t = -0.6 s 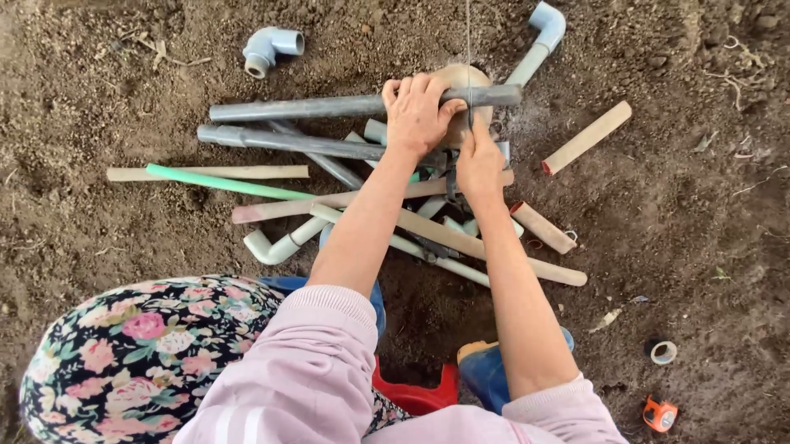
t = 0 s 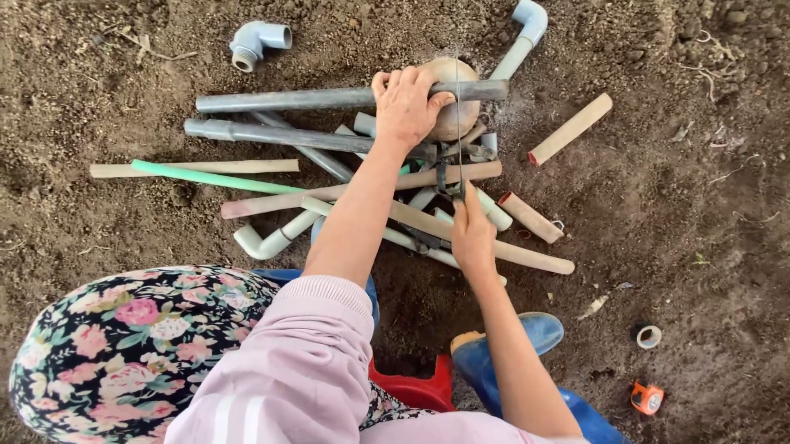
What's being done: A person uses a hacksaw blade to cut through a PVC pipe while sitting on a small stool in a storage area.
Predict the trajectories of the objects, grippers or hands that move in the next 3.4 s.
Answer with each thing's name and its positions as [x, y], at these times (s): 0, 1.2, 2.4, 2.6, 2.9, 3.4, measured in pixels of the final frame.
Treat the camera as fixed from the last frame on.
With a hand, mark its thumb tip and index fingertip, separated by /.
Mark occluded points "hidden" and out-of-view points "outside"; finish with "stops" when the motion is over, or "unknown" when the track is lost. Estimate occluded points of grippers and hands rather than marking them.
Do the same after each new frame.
hacksaw blade: [459, 133] [460, 143] [460, 143] [462, 117] [453, 55] [460, 145]
right hand: [459, 205]/[469, 181] [458, 217]/[470, 194] [464, 224]/[472, 197] [464, 184]/[469, 161] [455, 123]/[461, 100] [464, 226]/[470, 200]

